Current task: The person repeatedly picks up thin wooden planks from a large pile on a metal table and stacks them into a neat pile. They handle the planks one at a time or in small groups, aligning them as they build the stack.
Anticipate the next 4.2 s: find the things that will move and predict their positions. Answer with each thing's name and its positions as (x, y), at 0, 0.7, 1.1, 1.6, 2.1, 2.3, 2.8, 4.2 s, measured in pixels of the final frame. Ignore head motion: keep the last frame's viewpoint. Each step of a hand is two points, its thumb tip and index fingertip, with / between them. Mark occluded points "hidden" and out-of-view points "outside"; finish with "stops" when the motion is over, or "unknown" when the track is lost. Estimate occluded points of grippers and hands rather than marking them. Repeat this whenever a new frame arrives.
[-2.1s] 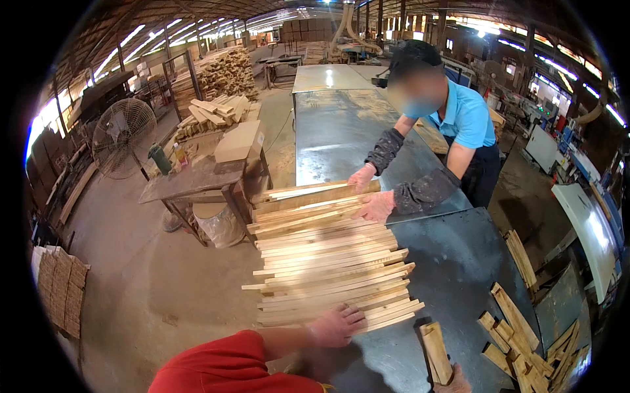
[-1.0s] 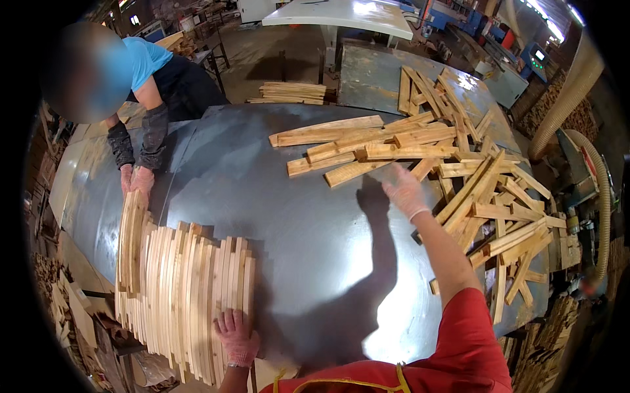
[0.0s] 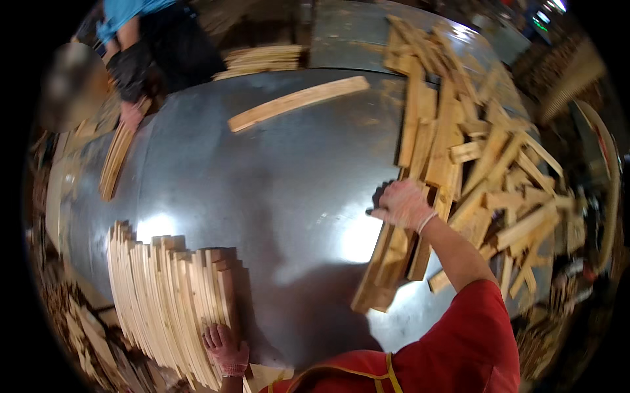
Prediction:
thin wooden plank: hidden (435, 255) (430, 234) (377, 278) (341, 278) (323, 292) (248, 311) (241, 321)
thin wooden plank: hidden hidden (468, 189) (468, 189) (474, 167) (465, 214) (402, 288) hidden
wide brown wooden plank: (392, 251) (408, 265) stops
golden wooden plank: hidden hidden hidden (431, 217) (431, 217) (431, 217) (431, 217) (449, 214)
left hand: (240, 344)/(220, 326) (232, 322)/(211, 303) (238, 328)/(218, 307) (338, 327)/(318, 301) (348, 316)/(338, 292) (318, 325)/(309, 299) (250, 343)/(235, 327) (410, 266)/(390, 246)
right hand: (372, 214)/(389, 208) (416, 290)/(443, 269) (407, 298)/(429, 276) (374, 337)/(383, 313) (453, 220)/(467, 205) (443, 271)/(455, 249) (388, 330)/(414, 303) (473, 227)/(495, 214)

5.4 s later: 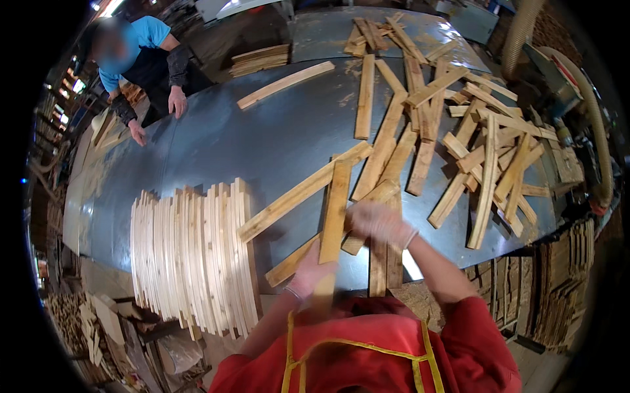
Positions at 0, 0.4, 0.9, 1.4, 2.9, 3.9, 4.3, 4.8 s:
wide brown wooden plank: (394, 246) (394, 246) (394, 246) (394, 246) (394, 246) (361, 204) (377, 208) hidden
golden wooden plank: (334, 216) (331, 235) (267, 229) (266, 246) (263, 235) hidden hidden hidden
long yellowish wooden plank: (303, 193) (290, 206) (296, 84) stops
thin wooden plank: (315, 246) (315, 246) (326, 244) (357, 189) hidden hidden hidden hidden
flat tan wooden plank: hidden hidden hidden hidden (255, 161) (269, 246) stops
narrow pale wooden plank: hidden hidden hidden hidden (418, 158) (318, 132) stops
flat tan wooden plank: hidden hidden hidden hidden hidden (371, 148) (371, 148) (347, 162)
left hand: (336, 264)/(327, 240) (332, 284)/(324, 260) (279, 282)/(256, 262) (274, 280)/(265, 263) (298, 193)/(276, 184) (284, 294)/(267, 274) (319, 271)/(306, 251) (320, 274)/(308, 256)
right hand: (357, 225)/(352, 215) (355, 174)/(340, 158) (376, 212)/(360, 182) (400, 242)/(406, 213) (419, 194)/(422, 170) (357, 259)/(359, 229) (398, 235)/(394, 215) (389, 177)/(384, 148)

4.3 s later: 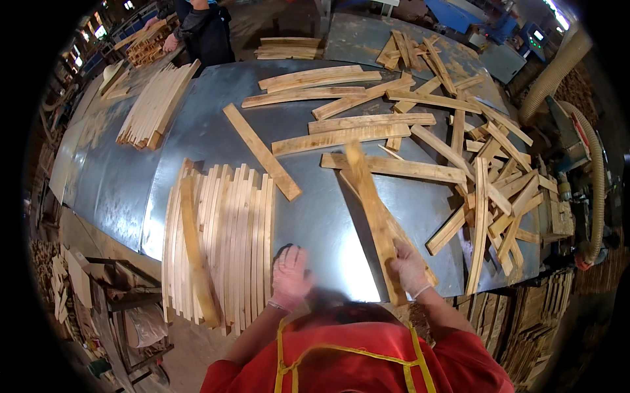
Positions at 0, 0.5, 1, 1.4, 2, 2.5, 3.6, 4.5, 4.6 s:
flat tan wooden plank: (262, 151) (262, 151) (262, 151) (256, 143) (314, 226) (276, 242) (280, 241) hidden hidden
flat tan wooden plank: (394, 167) (361, 172) (265, 125) (257, 144) (314, 224) (274, 242) (284, 242) hidden hidden
knotty wooden plank: hidden hidden hidden (435, 243) (435, 243) (426, 245) (444, 261) (301, 219) (291, 224)
left hand: (310, 274)/(301, 252) (309, 277)/(301, 256) (312, 279)/(303, 260) (312, 278)/(302, 258) (308, 259)/(295, 238) (291, 262)/(285, 237) (289, 268)/(278, 242) (298, 276)/(292, 258) (291, 274)/(282, 253)
right hand: (397, 255)/(396, 235) (399, 196)/(400, 167) (286, 167)/(288, 144) (289, 190)/(287, 162) (312, 302)/(315, 268) (435, 265)/(453, 244) (439, 263)/(469, 244) (406, 182)/(416, 179) (405, 165)/(412, 167)

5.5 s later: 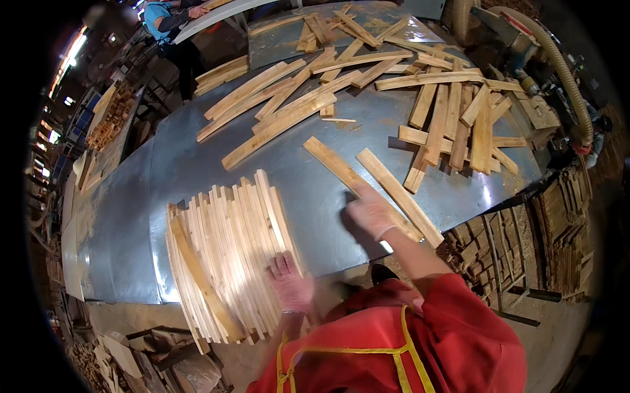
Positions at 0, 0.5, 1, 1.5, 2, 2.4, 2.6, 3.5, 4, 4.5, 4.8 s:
long brown wooden plank: (360, 188) (339, 177) (291, 218) hidden hidden hidden hidden hidden hidden hidden hidden
pale wooden plank: (399, 197) (362, 188) (290, 204) (287, 213) (287, 213) (287, 213) hidden hidden hidden hidden hidden
long wooden plank: hidden (441, 117) (441, 117) (439, 106) (425, 149) (335, 221) (298, 238) (324, 198) (294, 104) (332, 216) (232, 253)
bundle of aligned wooden planks: hidden hidden hidden hidden hidden (274, 252) (274, 252) (306, 230) (248, 141) (290, 238) (287, 248)
left hand: (308, 274)/(283, 252) (306, 273)/(284, 251) (304, 252)/(294, 233) (385, 159)/(371, 130) (386, 223)/(390, 219) (359, 285)/(343, 271) (317, 309)/(294, 302) (288, 232)/(267, 244) (239, 193)/(199, 194) (265, 269)/(255, 254) (267, 285)/(257, 273)
right hand: (353, 206)/(354, 197) (380, 227)/(385, 204) (357, 243)/(349, 233) (476, 133)/(491, 130) (465, 140)/(464, 138) (353, 225)/(356, 218) (307, 258)/(310, 245) (314, 201)/(323, 185) (291, 140)/(299, 103) (330, 231)/(325, 210) (340, 248)/(335, 227)

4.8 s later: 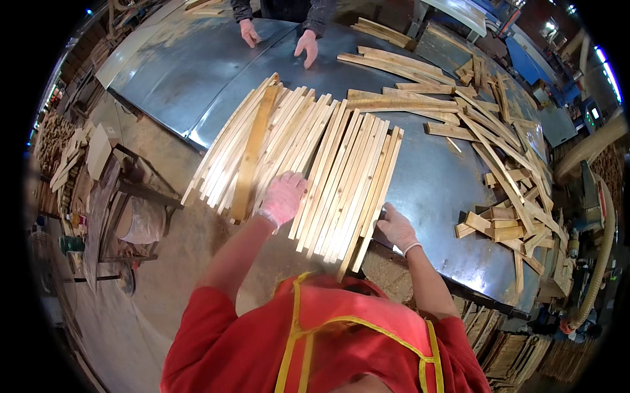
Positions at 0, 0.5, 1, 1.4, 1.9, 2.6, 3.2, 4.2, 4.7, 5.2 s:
bundle of aligned wooden planks: (345, 187) (336, 180) (254, 134) stops
long golden wooden plank: hidden hidden (287, 166) (274, 153) (333, 164) (328, 163) (400, 145) hidden hidden hidden
wide golden wooden plank: hidden hidden hidden hidden hidden hidden hidden (410, 139) (402, 132) (390, 125)
left hand: (301, 199)/(300, 184) (282, 227)/(272, 203) (247, 236)/(231, 237) (233, 212)/(238, 219) (249, 209)/(251, 210) (222, 159)/(235, 164) (316, 212)/(314, 184) (265, 164)/(260, 137) (236, 156)/(232, 143) (336, 151)/(337, 127)
right hand: (379, 223)/(387, 206) (338, 215)/(350, 217) (279, 169)/(283, 174) (291, 168)/(293, 164) (309, 169)/(315, 159) (311, 174)/(312, 170) (387, 145)/(394, 139) (367, 168)/(388, 158) (369, 145)/(390, 143) (414, 136)/(421, 129)

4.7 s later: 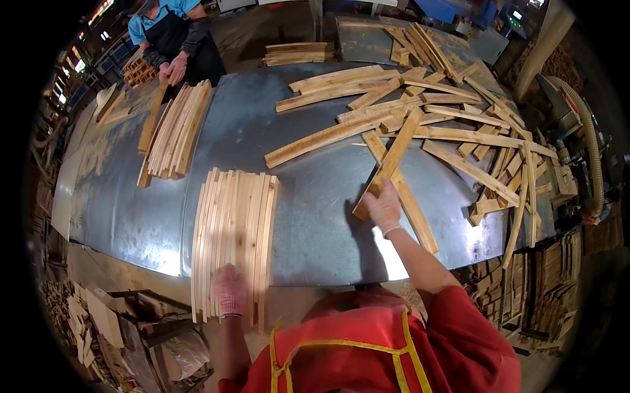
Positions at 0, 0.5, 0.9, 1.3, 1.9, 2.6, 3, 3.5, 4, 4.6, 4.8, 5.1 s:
narrow pale wooden plank: (330, 139) (330, 139) (330, 139) (330, 139) (330, 139) (325, 137) (358, 166) (303, 228) (295, 233) stops
wide golden wooden plank: (389, 164) (372, 161) (357, 163) (251, 224) (246, 227) stops
flat brown wooden plank: (404, 195) (404, 195) (404, 195) (404, 195) (364, 179) (300, 206) (297, 221) (290, 229) hidden hidden hidden hidden
thin wooden plank: (472, 172) (472, 172) (416, 147) (368, 202) (278, 213) (273, 241) (273, 241) hidden hidden hidden hidden hidden
yellowish wooden plank: hidden hidden hidden hidden hidden hidden (449, 155) (449, 155) (450, 160) (413, 201) (363, 202) (312, 226)
brown wooden plank: hidden hidden hidden hidden hidden hidden (475, 188) (475, 188) (475, 188) (467, 196) (436, 199) (357, 228)
left hand: (245, 271)/(231, 260) (336, 216)/(322, 191) (332, 222)/(319, 196) (257, 285)/(241, 269) (284, 269)/(273, 246) (308, 261)/(284, 246) (304, 251)/(290, 242) (307, 262)/(286, 240) (326, 257)/(315, 229) (360, 260)/(354, 234) (327, 272)/(319, 249) (298, 276)/(282, 257)
right hand: (365, 196)/(381, 180) (396, 156)/(398, 144) (425, 157)/(426, 146) (374, 221)/(372, 217) (359, 201)/(367, 188) (351, 142)/(342, 123) (358, 175)/(358, 155) (318, 279)/(316, 268) (436, 166)/(433, 160) (462, 204)/(457, 195) (426, 207)/(427, 207) (343, 225)/(346, 231)

